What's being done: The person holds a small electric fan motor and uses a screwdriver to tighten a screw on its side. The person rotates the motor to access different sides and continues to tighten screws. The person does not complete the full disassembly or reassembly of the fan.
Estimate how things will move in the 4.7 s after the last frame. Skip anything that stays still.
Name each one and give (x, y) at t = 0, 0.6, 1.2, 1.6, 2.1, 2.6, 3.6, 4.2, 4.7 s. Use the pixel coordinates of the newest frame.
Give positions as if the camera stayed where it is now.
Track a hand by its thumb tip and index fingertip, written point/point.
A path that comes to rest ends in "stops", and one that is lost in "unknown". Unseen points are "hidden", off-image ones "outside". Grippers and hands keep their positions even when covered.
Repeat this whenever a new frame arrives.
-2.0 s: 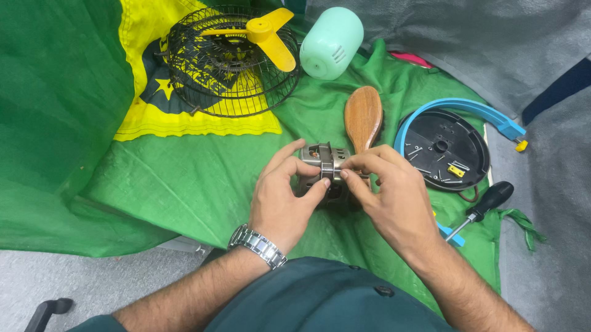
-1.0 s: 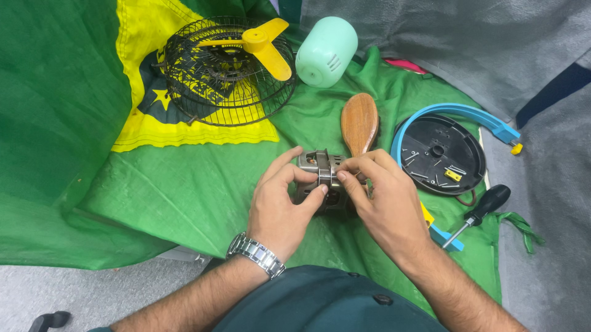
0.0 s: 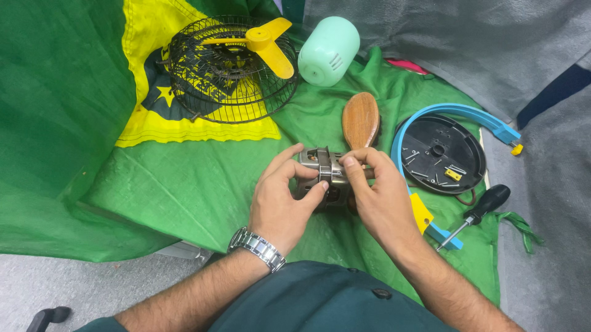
right hand: (348, 161)/(343, 163) (343, 178)/(346, 169) (342, 176)/(346, 168) (347, 184)/(344, 167) (349, 182)/(346, 165) (349, 183)/(345, 169) (343, 174)/(346, 167) (345, 179)/(345, 167) (347, 183)/(345, 168)

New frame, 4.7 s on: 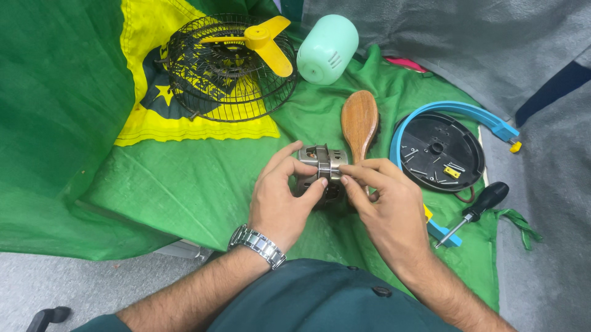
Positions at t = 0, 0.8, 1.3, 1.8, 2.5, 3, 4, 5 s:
right hand: (347, 181)/(345, 166) (337, 179)/(340, 166) (357, 175)/(359, 165) (418, 162)/(422, 156) (410, 136)/(413, 132) (343, 170)/(343, 162) stops

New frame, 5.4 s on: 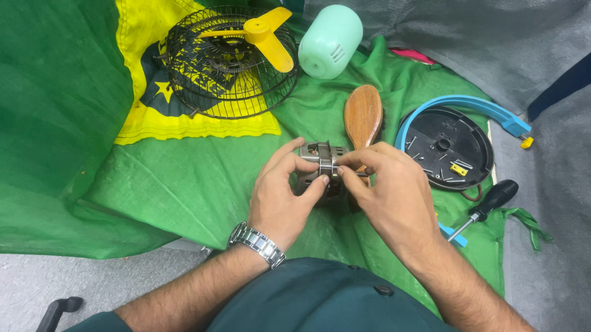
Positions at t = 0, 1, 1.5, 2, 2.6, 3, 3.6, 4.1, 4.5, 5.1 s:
small metal fan motor: (324, 170) (323, 172) (322, 170) (323, 170) (324, 170) (324, 170) (325, 174) (332, 178) (342, 175) (340, 175)
left hand: (323, 179)/(310, 170) (322, 181)/(308, 171) (324, 182)/(310, 165) (323, 180)/(310, 170) (322, 181)/(310, 169) (323, 180)/(310, 170) (323, 186)/(310, 174) (327, 193)/(320, 181) (341, 195)/(336, 181) (339, 191)/(334, 174)
right hand: (343, 173)/(346, 163) (341, 174)/(347, 161) (340, 172)/(345, 161) (344, 173)/(348, 163) (349, 172)/(347, 160) (346, 179)/(349, 167) (340, 180)/(350, 175) (363, 185)/(356, 174) (359, 189)/(362, 181) (375, 190)/(364, 185)

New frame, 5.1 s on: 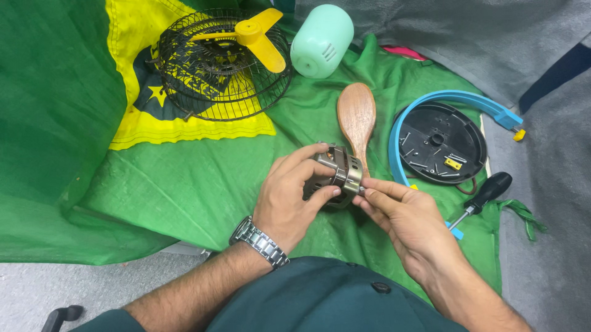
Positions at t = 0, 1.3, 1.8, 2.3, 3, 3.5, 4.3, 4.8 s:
small metal fan motor: (334, 175) (312, 176) (314, 174) (323, 170) stops
left hand: (334, 191)/(328, 174) (309, 187)/(297, 175) (312, 185)/(299, 174) (324, 191)/(310, 180) stops
right hand: (369, 189)/(359, 184) (319, 238)/(320, 227) (349, 175)/(353, 167) (348, 177)/(349, 169) (349, 179)/(353, 174) (348, 181)/(357, 176) (347, 180)/(356, 172) (348, 184)/(349, 171)

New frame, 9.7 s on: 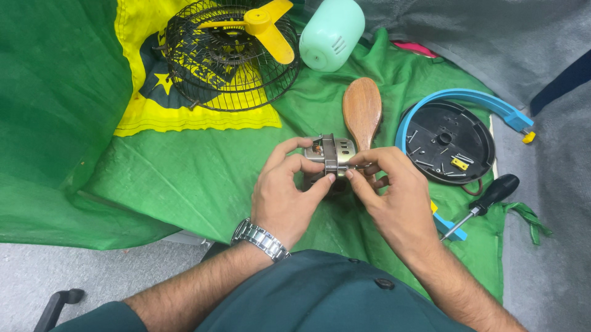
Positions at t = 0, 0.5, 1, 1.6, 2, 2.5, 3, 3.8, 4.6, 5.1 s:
small metal fan motor: (329, 162) (329, 162) (329, 162) (332, 164) (339, 168) (341, 168) (339, 167) stops
left hand: (328, 179)/(316, 173) (328, 179)/(317, 173) (329, 179)/(317, 173) (334, 191)/(320, 182) (340, 197)/(334, 189) (339, 191)/(346, 162) (344, 194)/(347, 169) stops
right hand: (350, 175)/(355, 163) (352, 175)/(354, 160) (351, 175)/(361, 167) (359, 170)/(362, 168) (367, 176)/(366, 179) (365, 173)/(363, 179) (364, 169)/(361, 175) (359, 169)/(361, 172) (368, 172)/(365, 173) (361, 180)/(365, 175)

